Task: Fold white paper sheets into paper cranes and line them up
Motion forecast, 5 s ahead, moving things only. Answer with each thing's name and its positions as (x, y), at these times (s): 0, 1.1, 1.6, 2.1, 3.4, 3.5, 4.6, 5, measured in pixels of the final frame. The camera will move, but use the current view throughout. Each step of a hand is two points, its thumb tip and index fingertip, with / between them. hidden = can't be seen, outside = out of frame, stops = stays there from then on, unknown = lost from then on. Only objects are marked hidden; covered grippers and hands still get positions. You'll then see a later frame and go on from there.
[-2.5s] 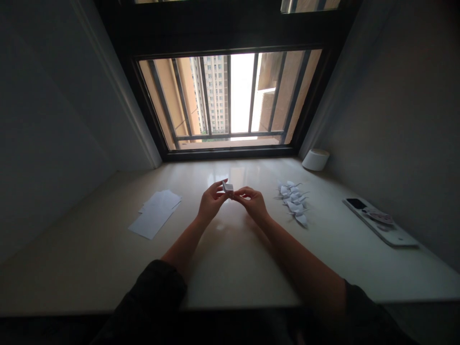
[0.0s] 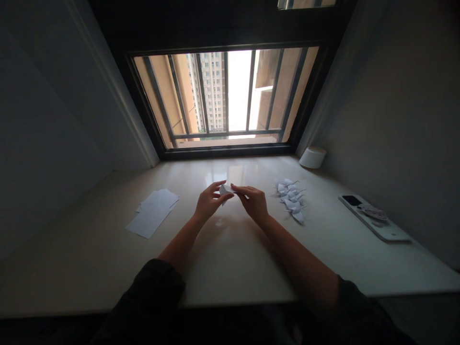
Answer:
left hand: (232, 196)/(226, 182) (228, 193)/(225, 185) (227, 195)/(225, 188) (227, 192)/(228, 185) (227, 195)/(231, 188) (227, 195)/(231, 186) (222, 188)/(219, 179) (227, 191)/(229, 191)

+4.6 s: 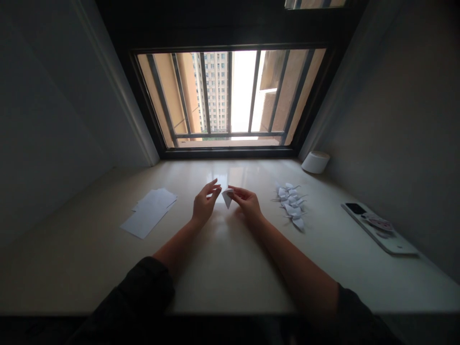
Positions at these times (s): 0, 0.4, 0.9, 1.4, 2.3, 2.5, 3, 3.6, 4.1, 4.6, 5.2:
left hand: (221, 190)/(218, 180) (225, 194)/(228, 193) (226, 195)/(229, 193) (224, 194)/(228, 193) (226, 194)/(226, 188) (223, 194)/(224, 190) (227, 195)/(226, 189) (227, 196)/(229, 198) (224, 193)/(225, 195) (224, 193)/(226, 193) (219, 189)/(221, 188)
right hand: (230, 193)/(229, 187) (231, 194)/(229, 187) (230, 196)/(225, 190) (229, 196)/(227, 190) (231, 193)/(231, 191) (230, 196)/(230, 194) (234, 192)/(234, 188) (232, 194)/(227, 191) (226, 197)/(225, 201) stops

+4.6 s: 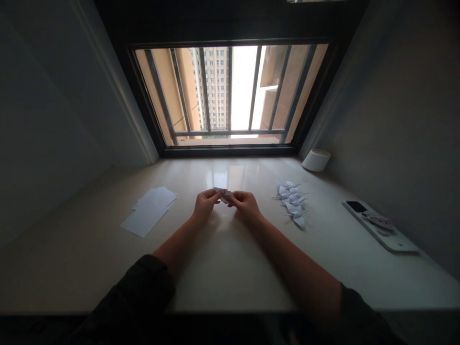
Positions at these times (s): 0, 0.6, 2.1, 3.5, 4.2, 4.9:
partly folded white paper crane: (224, 195) (224, 196) (226, 190) (231, 187) (221, 189) (222, 188)
right hand: (227, 197)/(225, 198) (227, 197)/(226, 199) (229, 194)/(228, 198) (235, 189)/(233, 186) (225, 199)/(226, 186) (231, 195)/(228, 185)

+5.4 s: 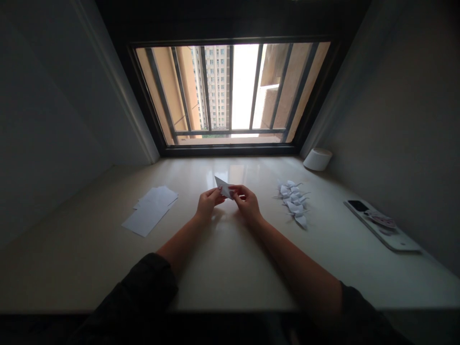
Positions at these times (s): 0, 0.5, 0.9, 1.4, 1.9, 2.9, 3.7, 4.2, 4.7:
left hand: (224, 187)/(226, 189) (222, 187)/(225, 189) (220, 184)/(225, 187) (225, 189)/(223, 179) (225, 188)/(223, 180) (218, 184)/(222, 181) (222, 186)/(226, 185) (223, 185)/(227, 186) (220, 184)/(227, 189)

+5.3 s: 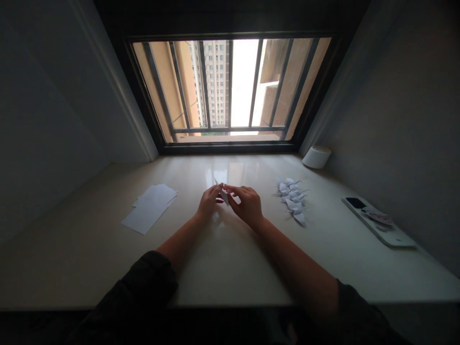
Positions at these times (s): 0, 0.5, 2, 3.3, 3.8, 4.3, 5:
partly folded white paper crane: (224, 196) (230, 198) (225, 187) stops
left hand: (222, 185)/(228, 190) (231, 191)/(236, 193) (231, 193)/(229, 183) (229, 194)/(224, 181) (230, 191)/(228, 183) (225, 189)/(226, 186) (224, 188)/(226, 188)

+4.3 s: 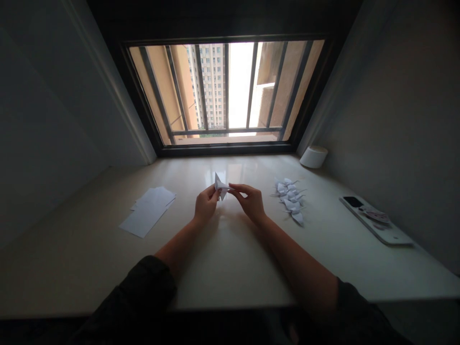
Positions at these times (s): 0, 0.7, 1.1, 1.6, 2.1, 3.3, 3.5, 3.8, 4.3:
partly folded white paper crane: (221, 187) (220, 187) (219, 185) (224, 187) (228, 189) stops
left hand: (223, 190)/(224, 187) (222, 190)/(224, 189) (219, 187)/(222, 186) (226, 192)/(223, 180) (222, 194)/(225, 186) (224, 190)/(225, 187) (220, 187)/(220, 179) (230, 194)/(233, 193) (229, 194)/(230, 188)

